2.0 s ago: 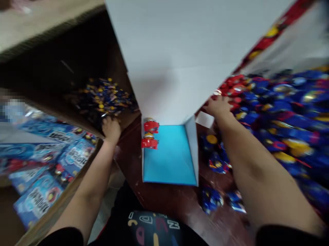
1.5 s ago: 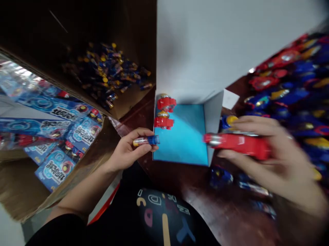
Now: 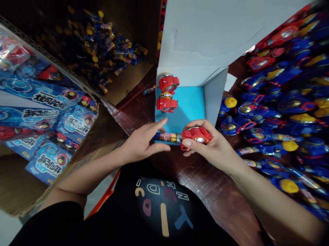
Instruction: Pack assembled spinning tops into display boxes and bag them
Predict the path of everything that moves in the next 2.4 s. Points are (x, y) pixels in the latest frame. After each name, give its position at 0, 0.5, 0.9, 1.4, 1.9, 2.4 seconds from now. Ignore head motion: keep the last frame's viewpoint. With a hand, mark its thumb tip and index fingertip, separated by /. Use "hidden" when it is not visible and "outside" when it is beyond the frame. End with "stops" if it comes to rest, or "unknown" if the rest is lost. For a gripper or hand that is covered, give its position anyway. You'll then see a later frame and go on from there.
red spinning top launcher: (195, 137) (179, 136) (164, 119) (172, 122) stops
small blue tube with yellow cap: (166, 137) (166, 127) hidden hidden hidden hidden
red spinning top launcher: hidden hidden hidden hidden (296, 70) (192, 153)
small blue tube with yellow cap: (149, 90) (149, 90) (149, 90) (141, 89) (135, 125) (161, 153)
left hand: (170, 149)/(173, 128) (163, 115)/(171, 104) (145, 92)/(143, 79) (144, 91)/(142, 88) (143, 126)/(142, 123) (171, 160)/(170, 160)
right hand: (179, 144)/(184, 129) (179, 131)/(173, 126) (167, 128)/(164, 121) (243, 42)/(255, 29) (245, 87)/(270, 58) (178, 161)/(186, 148)

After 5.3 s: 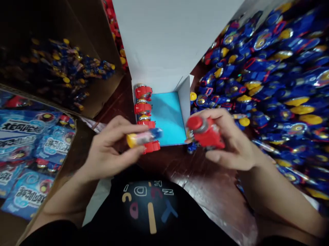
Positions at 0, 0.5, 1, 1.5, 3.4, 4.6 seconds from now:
red spinning top launcher: (207, 133) (205, 178) (204, 178) (208, 175) (190, 144) (190, 144)
small blue tube with yellow cap: (144, 137) (176, 174) (182, 172) (186, 173) hidden hidden
left hand: (144, 148)/(146, 132) (186, 182)/(186, 173) (182, 174)/(186, 164) (177, 167)/(190, 161) (100, 78)/(102, 77) (178, 153)/(170, 135)
right hand: (196, 154)/(194, 122) (199, 182)/(196, 165) (197, 180)/(195, 171) (196, 187)/(194, 165) (181, 50)/(182, 47) (189, 157)/(207, 139)

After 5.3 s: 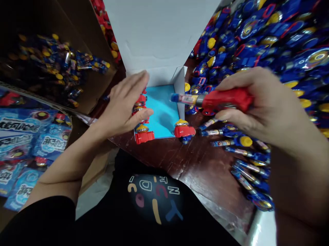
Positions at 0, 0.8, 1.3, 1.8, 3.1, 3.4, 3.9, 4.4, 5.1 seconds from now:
red spinning top launcher: (227, 101) (191, 110) (178, 113) stops
blue spinning top launcher with tube handle: hidden hidden (238, 138) (243, 57) (161, 84) stops
blue spinning top launcher with tube handle: hidden hidden hidden hidden (229, 129) (258, 121) (181, 67) (185, 87) (176, 83)
small blue tube with yellow cap: hidden hidden hidden (114, 94) (114, 94) (114, 94) (114, 94) (114, 101) (111, 92)
left hand: (155, 120)/(155, 84) (123, 108)/(121, 102) (118, 103)/(109, 91) (197, 86)/(193, 70) (158, 85)/(162, 80) (160, 86)/(163, 82) (158, 95)/(155, 73) (114, 106)/(113, 99) (110, 99)/(106, 89)
right hand: (205, 118)/(203, 100) (159, 111)/(160, 107) (235, 143)/(237, 132) (215, 87)/(241, 12) (226, 126)/(223, 117) (243, 128)/(242, 103) (186, 81)/(189, 34) (185, 90)/(173, 85) (175, 87)/(169, 80)

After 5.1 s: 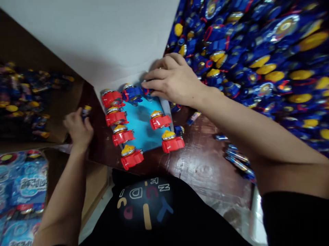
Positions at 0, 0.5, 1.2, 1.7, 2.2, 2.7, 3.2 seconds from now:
blue spinning top launcher with tube handle: hidden (201, 110) (198, 75) (147, 110) (141, 113) (140, 116) (140, 116)
blue spinning top launcher with tube handle: hidden hidden hidden hidden hidden (196, 101) (213, 98)
left hand: (87, 119)/(79, 109) (78, 106)/(61, 95) (184, 126)/(179, 98) (123, 115)/(125, 95) (132, 114)/(135, 97) (144, 111)/(146, 107) (168, 137)/(168, 130)
right hand: (150, 96)/(142, 87) (208, 111)/(199, 100) (206, 118)/(206, 63) (146, 119)/(135, 105) (144, 119)/(134, 101) (191, 109)/(193, 93) unknown

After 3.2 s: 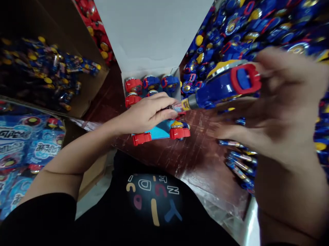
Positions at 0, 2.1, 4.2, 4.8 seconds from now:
blue spinning top launcher with tube handle: (221, 87) (156, 113) stops
blue spinning top launcher with tube handle: hidden hidden (211, 80) (180, 96)
left hand: (178, 113)/(177, 112) (148, 140)/(154, 133) (181, 128)/(175, 109) (182, 138)/(177, 117)

